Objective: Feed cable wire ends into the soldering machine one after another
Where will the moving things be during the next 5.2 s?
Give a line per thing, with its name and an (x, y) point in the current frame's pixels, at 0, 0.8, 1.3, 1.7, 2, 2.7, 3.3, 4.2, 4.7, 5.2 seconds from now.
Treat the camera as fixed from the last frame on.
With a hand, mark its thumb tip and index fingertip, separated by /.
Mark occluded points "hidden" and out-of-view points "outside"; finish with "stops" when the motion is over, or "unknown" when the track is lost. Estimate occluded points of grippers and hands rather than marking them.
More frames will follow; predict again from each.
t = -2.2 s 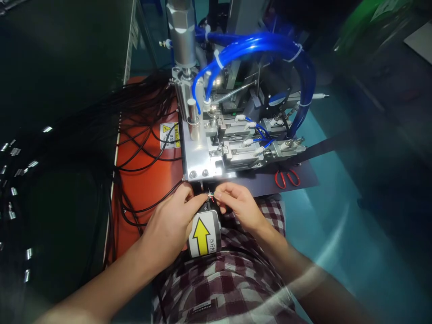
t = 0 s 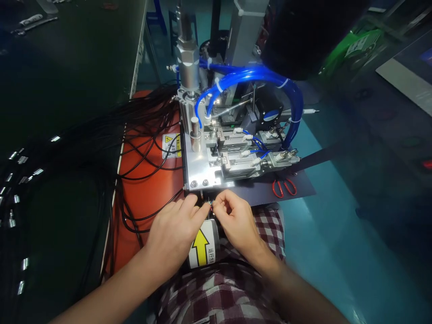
left hand: (195, 211)/(204, 208) (192, 217)/(206, 205) (194, 217)/(204, 209) (194, 218)/(204, 210) (193, 217)/(203, 210) (191, 219)/(202, 211) (190, 215)/(201, 208) (192, 218)/(202, 208) (192, 216)/(206, 207) (194, 221)/(205, 209)

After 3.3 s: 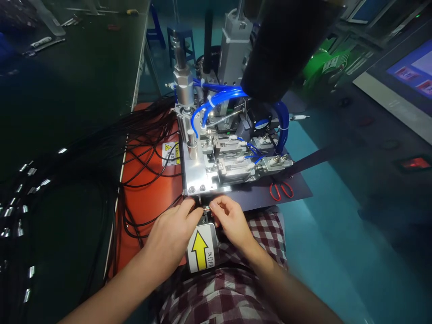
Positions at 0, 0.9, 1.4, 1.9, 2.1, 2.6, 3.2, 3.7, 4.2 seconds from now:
black cable with colored wire ends: (205, 210) (204, 209) (205, 207) (201, 210) (204, 211) (197, 211) (184, 216) stops
left hand: (189, 219)/(201, 213) (191, 222)/(202, 212) (191, 221)/(205, 211) (193, 225)/(204, 213) (192, 229)/(205, 213) (180, 233)/(193, 213) (162, 240)/(168, 215) (164, 244)/(168, 216) (144, 245)/(169, 223)
right hand: (210, 202)/(213, 209) (209, 201)/(212, 212) (210, 200)/(212, 211) (209, 203)/(211, 214) (211, 203)/(212, 213) (209, 204)/(211, 214) (209, 205)/(212, 214) (226, 202)/(223, 212) (234, 211)/(233, 222)

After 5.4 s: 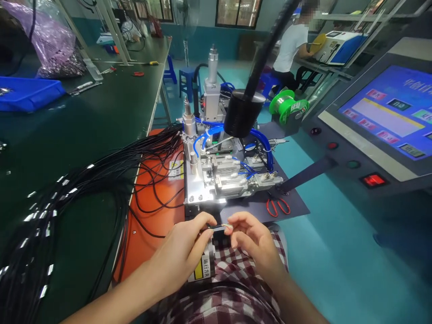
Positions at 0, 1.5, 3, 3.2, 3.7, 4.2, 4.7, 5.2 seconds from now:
black cable with colored wire ends: (213, 229) (211, 229) (213, 235) (211, 230) (211, 229) (205, 221) (206, 218) (207, 217)
left hand: (213, 230)/(221, 229) (215, 227)/(212, 235) (218, 234)/(214, 241) (214, 229)/(210, 236) (212, 230)/(212, 234) (199, 223)/(204, 225) (196, 227)/(206, 224) (194, 228)/(205, 224)
right hand: (232, 231)/(229, 223) (219, 229)/(220, 235) (216, 228)/(219, 236) (219, 224)/(217, 230) (212, 227)/(216, 235) (213, 217)/(217, 224) (209, 215)/(212, 221) (209, 214)/(213, 221)

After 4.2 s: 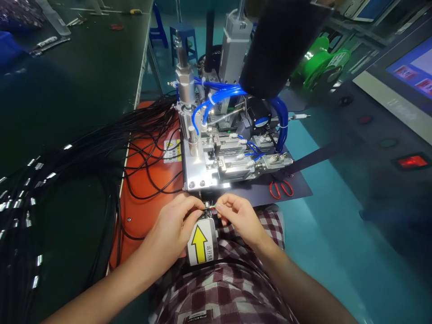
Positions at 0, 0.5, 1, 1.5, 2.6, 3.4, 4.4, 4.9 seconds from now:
left hand: (200, 211)/(205, 213) (196, 214)/(207, 210) (194, 215)/(205, 210) stops
right hand: (215, 204)/(220, 211) (210, 201)/(214, 207) stops

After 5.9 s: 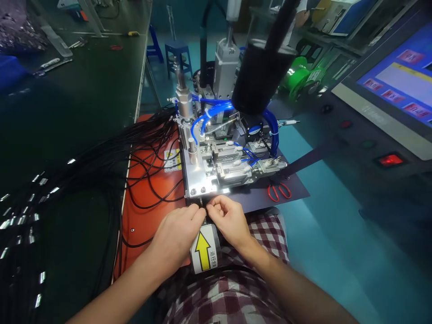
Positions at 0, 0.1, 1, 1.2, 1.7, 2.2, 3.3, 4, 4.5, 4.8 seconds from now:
right hand: (208, 206)/(210, 211) (208, 206)/(211, 211) (212, 202)/(213, 209) (209, 205)/(211, 211) (213, 204)/(215, 212) (212, 212)/(214, 219) (211, 204)/(216, 213) (213, 203)/(216, 215) (212, 203)/(215, 215) (210, 202)/(213, 212)

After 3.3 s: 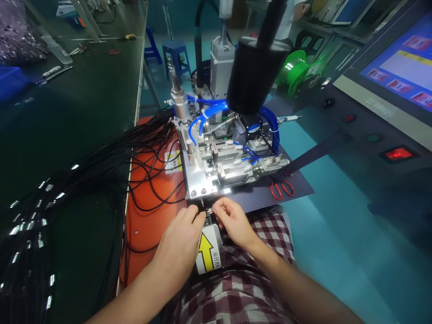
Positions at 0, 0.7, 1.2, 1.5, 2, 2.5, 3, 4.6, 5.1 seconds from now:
black cable with colored wire ends: (207, 212) (208, 212) (208, 211) (208, 211) (207, 211) (196, 216) (190, 217) hidden hidden
left hand: (196, 227)/(206, 219) (197, 227)/(207, 222) (198, 224)/(208, 218) (197, 225)/(209, 218) (198, 225)/(208, 213) (178, 247)/(180, 222) (176, 247)/(179, 223) (185, 236)/(194, 234) (215, 239)/(218, 239)
right hand: (213, 204)/(218, 214) (215, 204)/(218, 215) (214, 203)/(217, 216) (211, 203)/(215, 212) (213, 202)/(216, 213) (213, 204)/(216, 215) (230, 200)/(225, 211) unknown

